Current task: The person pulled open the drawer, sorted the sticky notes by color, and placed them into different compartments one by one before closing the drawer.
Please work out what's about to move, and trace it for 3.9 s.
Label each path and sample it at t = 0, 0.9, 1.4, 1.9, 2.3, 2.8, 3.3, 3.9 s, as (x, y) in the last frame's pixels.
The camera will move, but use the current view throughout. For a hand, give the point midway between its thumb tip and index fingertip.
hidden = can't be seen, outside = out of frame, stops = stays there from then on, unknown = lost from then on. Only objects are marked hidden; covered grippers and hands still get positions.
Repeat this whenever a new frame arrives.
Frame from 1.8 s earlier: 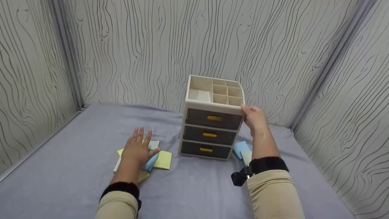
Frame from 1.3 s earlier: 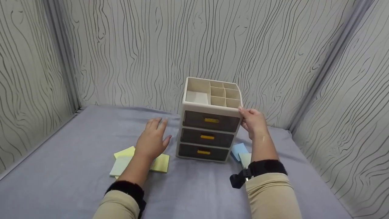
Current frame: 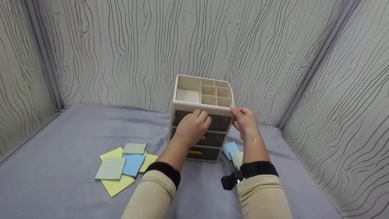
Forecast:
translucent gray drawer with yellow handle: (202, 120) (203, 127) (203, 131) (206, 137) stops
left hand: (209, 124) (211, 135) (210, 141) (217, 150) (214, 154) (214, 153) (208, 151) (165, 138)

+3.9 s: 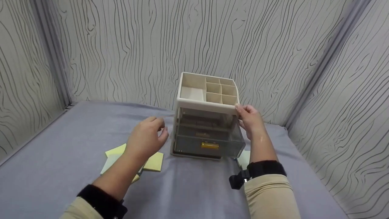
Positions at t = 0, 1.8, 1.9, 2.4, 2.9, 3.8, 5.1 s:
pale green sticky note pad: (111, 163) hidden (124, 156) (146, 130) (166, 104) (194, 124) (193, 141)

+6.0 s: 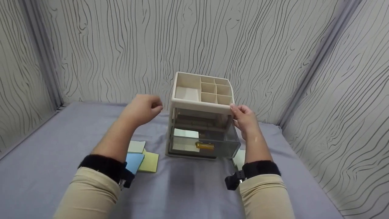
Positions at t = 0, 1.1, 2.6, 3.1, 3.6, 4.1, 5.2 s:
pale green sticky note pad: (136, 147) (138, 146) (142, 118) (156, 98) (182, 101) (191, 119) (191, 133)
left hand: (165, 115) (138, 148) (138, 116) (154, 98) (180, 98) (193, 115) (193, 130)

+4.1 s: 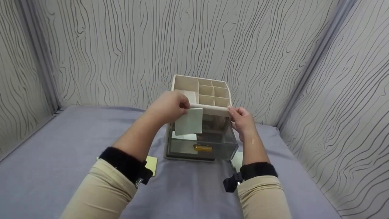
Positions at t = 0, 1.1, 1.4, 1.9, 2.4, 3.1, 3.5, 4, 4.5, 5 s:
pale green sticky note pad: (189, 122) (189, 135) (188, 140) (186, 143) (184, 141) stops
left hand: (192, 117) (191, 132) (195, 137) (197, 142) (195, 115) (178, 105) stops
right hand: (233, 115) (234, 115) (234, 116) (234, 115) (233, 116) (234, 115) (233, 115) (235, 128) (253, 169) (252, 178)

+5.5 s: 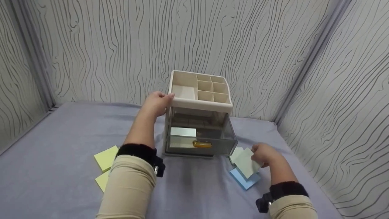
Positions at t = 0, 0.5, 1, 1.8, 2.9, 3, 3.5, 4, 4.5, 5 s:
pale green sticky note pad: (247, 163) (261, 123) (242, 107) (217, 134) (212, 139) stops
right hand: (257, 162) (271, 120) (253, 105) (223, 130) (217, 138) (217, 139) (216, 138) (237, 117) (248, 143) (242, 158)

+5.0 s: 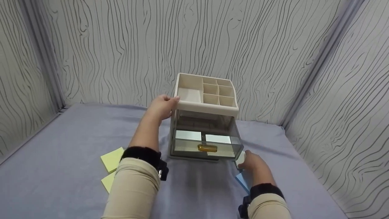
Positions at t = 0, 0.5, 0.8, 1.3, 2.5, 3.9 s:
pale green sticky note pad: (241, 160) (241, 159) (245, 156) (258, 122) (224, 135) (217, 144)
right hand: (247, 163) (252, 162) (257, 154) (272, 122) (226, 129) (225, 143)

